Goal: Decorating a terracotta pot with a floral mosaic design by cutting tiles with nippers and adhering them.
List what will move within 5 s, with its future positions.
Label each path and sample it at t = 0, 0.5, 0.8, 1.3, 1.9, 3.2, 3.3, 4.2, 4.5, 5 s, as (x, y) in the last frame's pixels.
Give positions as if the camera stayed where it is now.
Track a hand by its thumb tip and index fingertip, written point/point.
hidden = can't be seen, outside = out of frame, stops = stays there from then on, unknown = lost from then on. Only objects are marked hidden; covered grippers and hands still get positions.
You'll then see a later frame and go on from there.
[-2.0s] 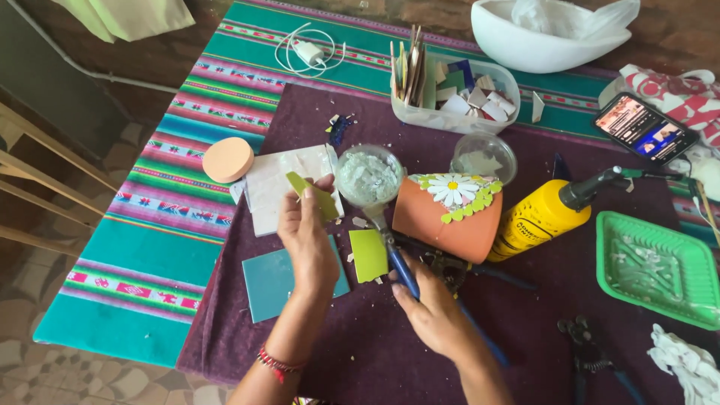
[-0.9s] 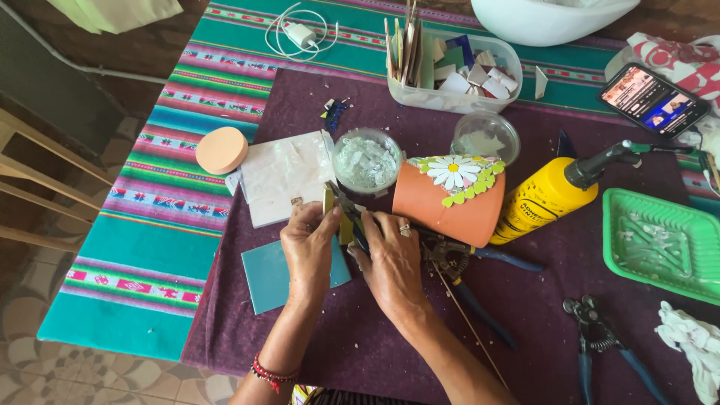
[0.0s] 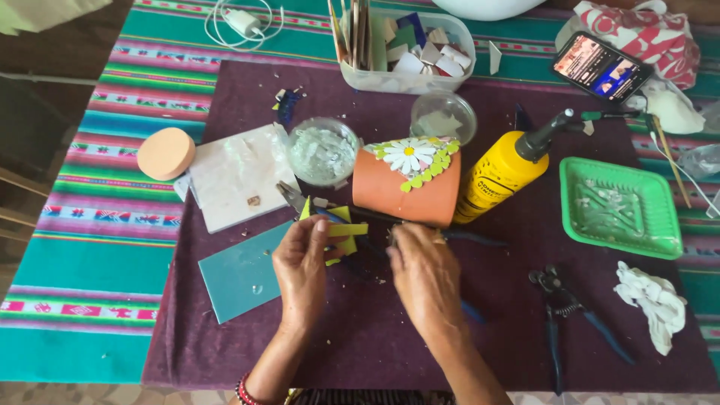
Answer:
tile nippers with blue and yellow handles: (409, 247) (407, 239) (405, 235) (499, 268) (488, 278) (383, 254) (383, 254) (385, 255) (384, 255) (389, 250)
lime green tile strip: (347, 230) (359, 234) (374, 222) (434, 231) (431, 235) (350, 221) (352, 222) stops
left hand: (322, 223)/(327, 219) (340, 227)/(349, 223) (355, 229)/(357, 216) (410, 244)/(409, 230) (403, 237)/(405, 233) (356, 234)/(347, 207) (359, 236)/(348, 207) (359, 237)/(346, 210) (358, 238)/(341, 228) (357, 236)/(349, 220)
right hand: (391, 250)/(392, 231) (408, 254)/(395, 235) (398, 257)/(392, 244) (453, 273)/(453, 255) (428, 295)/(444, 256) (400, 296)/(407, 270) (398, 295)/(405, 270) (402, 297)/(408, 284) (400, 296)/(410, 289) (403, 294)/(409, 280)

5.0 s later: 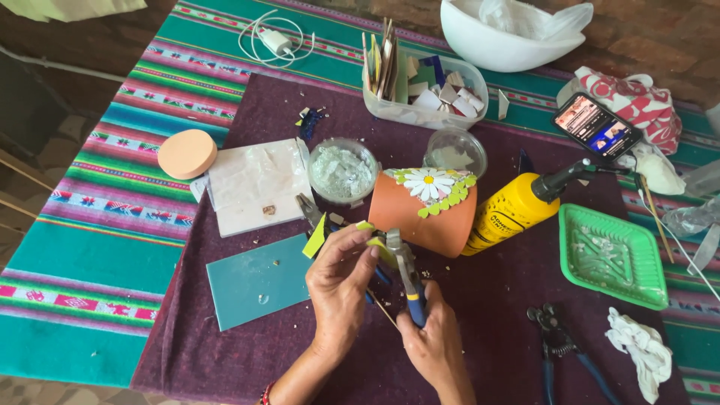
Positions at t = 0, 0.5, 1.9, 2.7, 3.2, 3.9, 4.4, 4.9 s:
tile nippers with blue and yellow handles: (405, 268) (401, 271) (421, 262) (427, 263) (426, 266) (429, 277) (426, 279) (422, 279)
lime green tile strip: (375, 241) (373, 239) (416, 225) (417, 229) (415, 229) (410, 236) stops
left hand: (376, 250)/(370, 234) (376, 250)/(369, 230) (418, 241)/(414, 215) (419, 242)/(415, 217) (417, 243)/(413, 219) (413, 253)/(404, 225) (410, 253)/(405, 243) (406, 251)/(395, 229)
right hand: (406, 315)/(413, 301) (409, 317)/(417, 299) (420, 308)/(421, 300) (423, 310)/(423, 301) (423, 311)/(422, 303) (433, 328)/(428, 309) (430, 330)/(429, 314) (426, 329)/(421, 314)

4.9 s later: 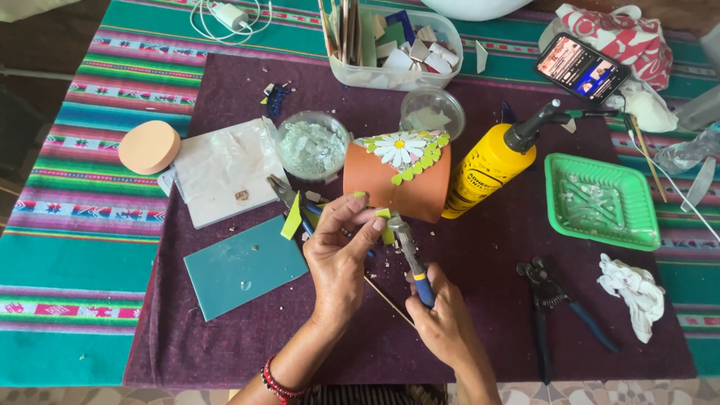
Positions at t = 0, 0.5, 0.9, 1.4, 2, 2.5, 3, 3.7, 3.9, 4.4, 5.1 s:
tile nippers with blue and yellow handles: (407, 249) (406, 248) (408, 248) (424, 242) (426, 244) (425, 243) (405, 248) (407, 246) (408, 245) (412, 240) (417, 240)
left hand: (381, 223)/(367, 202) (376, 223)/(363, 205) (386, 229)/(368, 202) (385, 226)/(373, 202) (386, 225)/(383, 205) (384, 225)/(374, 208) (372, 220)/(364, 213) (381, 227)/(369, 203) (384, 228)/(371, 206) (384, 227)/(375, 208) (380, 224)/(375, 212)
right hand: (414, 298)/(409, 284) (412, 300)/(410, 289) (414, 298)/(412, 290) (424, 295)/(422, 282) (430, 294)/(430, 285) (429, 296)/(429, 281) (415, 299)/(420, 287) (412, 294)/(408, 284) (414, 293)/(409, 284) (415, 292)/(414, 289) (421, 292)/(419, 277)

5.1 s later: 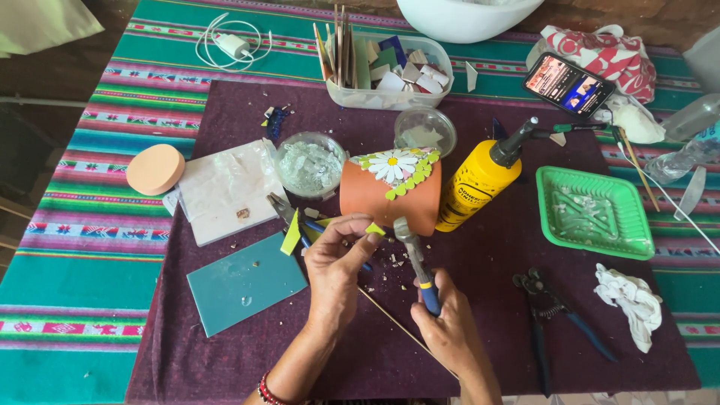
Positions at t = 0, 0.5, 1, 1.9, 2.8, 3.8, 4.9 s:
tile nippers with blue and yellow handles: (414, 253) (399, 261) (400, 260) (415, 250) (438, 252) (409, 242) (404, 245)
left hand: (376, 237)/(370, 226) (370, 234)/(369, 223) (372, 236)/(372, 225) (377, 242)/(384, 240) (371, 238)/(372, 221) (363, 239)/(360, 220) (360, 233)/(358, 218)
right hand: (419, 304)/(417, 289) (419, 307)/(425, 292) (417, 304)/(429, 300) (423, 299)/(429, 291) (390, 283)/(405, 259) (386, 282)/(404, 281) (420, 283)/(428, 274)

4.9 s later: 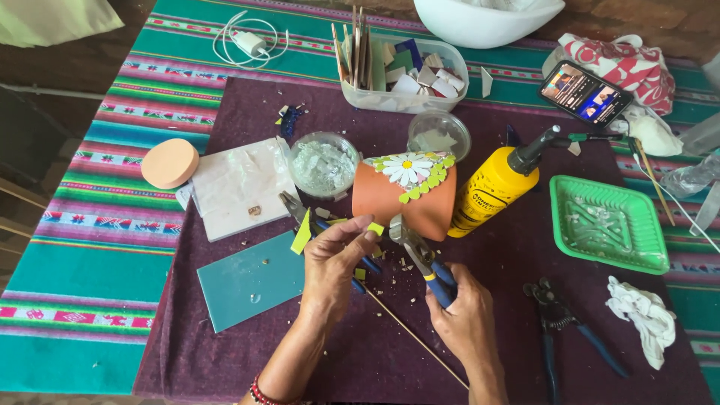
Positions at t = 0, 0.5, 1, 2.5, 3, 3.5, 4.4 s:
tile nippers with blue and yellow handles: (415, 249) (411, 249) (423, 223) (412, 239) (401, 240) stops
lime green tile strip: (376, 228) (380, 257) (392, 262) (365, 209) (373, 218) stops
left hand: (373, 235)/(371, 220) (372, 261)/(383, 252) (387, 259)/(389, 257) (361, 212)/(363, 201) (365, 219)/(371, 209) (367, 220)/(377, 203) (368, 223)/(375, 215)
right hand: (430, 288)/(439, 279) (431, 291)/(437, 280) (403, 269)/(407, 271) (422, 274)/(429, 269) (422, 282)/(427, 265) (420, 285)/(423, 259) (417, 282)/(426, 271)

